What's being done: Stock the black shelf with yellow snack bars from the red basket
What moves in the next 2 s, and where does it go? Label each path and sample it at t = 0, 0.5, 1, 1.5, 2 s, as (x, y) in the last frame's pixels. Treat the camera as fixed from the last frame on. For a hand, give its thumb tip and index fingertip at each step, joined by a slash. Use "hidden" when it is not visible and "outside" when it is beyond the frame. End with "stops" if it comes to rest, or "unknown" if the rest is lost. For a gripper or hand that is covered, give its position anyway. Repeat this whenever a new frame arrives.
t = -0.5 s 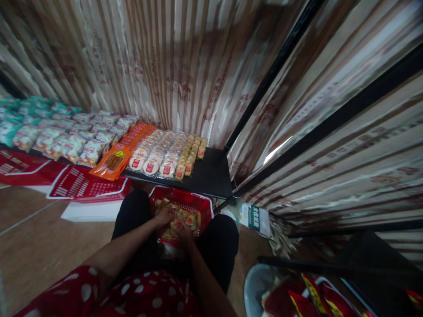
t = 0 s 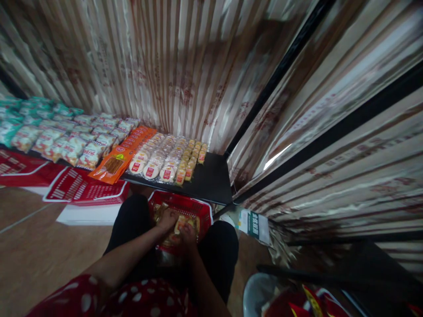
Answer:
yellow snack bar: (180, 224) (188, 217) (196, 206) (203, 189) (202, 181)
left hand: (176, 217)/(177, 216) (181, 219)/(185, 219) (190, 209)/(194, 208) (196, 193)/(199, 189) (200, 185)/(200, 181)

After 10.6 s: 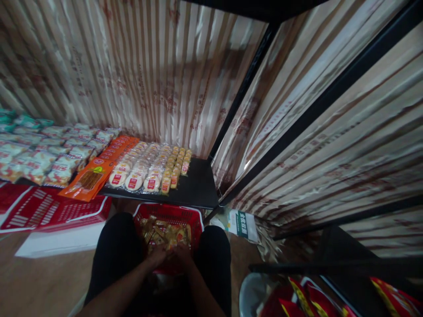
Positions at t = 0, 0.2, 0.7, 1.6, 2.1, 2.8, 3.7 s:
yellow snack bar: (171, 246) (173, 246) (172, 235) (173, 224) (183, 210) (189, 185) (187, 172)
left hand: (176, 250)/(172, 255) (176, 251)/(175, 250) (171, 240)/(173, 238) (167, 229)/(170, 226) (177, 217)/(180, 211) (186, 198)/(185, 189) (188, 180)/(189, 176)

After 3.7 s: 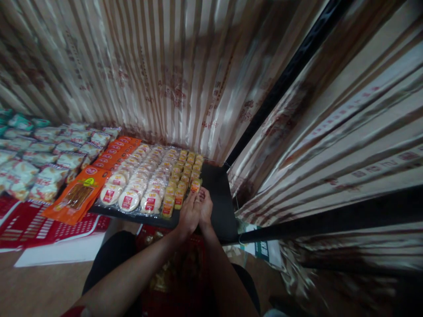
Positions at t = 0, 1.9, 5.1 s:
right hand: (197, 195)/(198, 190) (196, 219)/(191, 210) (164, 268)/(165, 262)

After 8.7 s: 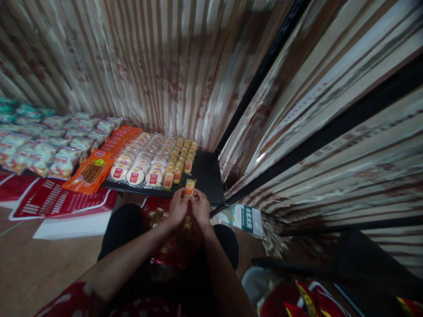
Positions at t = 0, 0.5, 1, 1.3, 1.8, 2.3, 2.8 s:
yellow snack bar: (190, 188) (189, 177) (189, 174) stops
left hand: (185, 195)/(187, 189) (189, 188)/(192, 183) (189, 184)/(192, 180) (190, 181)/(192, 176) stops
right hand: (192, 195)/(191, 190) (190, 185)/(189, 182) (192, 179)/(191, 176) (191, 178)/(190, 174) stops

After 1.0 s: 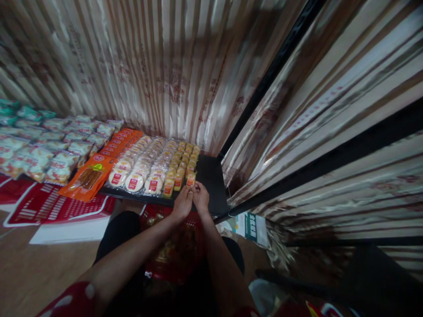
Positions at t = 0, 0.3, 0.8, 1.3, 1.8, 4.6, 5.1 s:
yellow snack bar: hidden hidden hidden hidden hidden (167, 247) (174, 241)
left hand: (190, 193)/(193, 188) (191, 189)/(193, 183) (193, 185)/(195, 180) (192, 184)/(191, 180) (191, 186)/(192, 181) (164, 242)/(165, 239) (173, 240)/(169, 241)
right hand: (193, 186)/(192, 183) (192, 185)/(191, 181) (194, 185)/(191, 179) (193, 185)/(191, 180) (193, 187)/(191, 178) (172, 249)/(168, 245) unknown

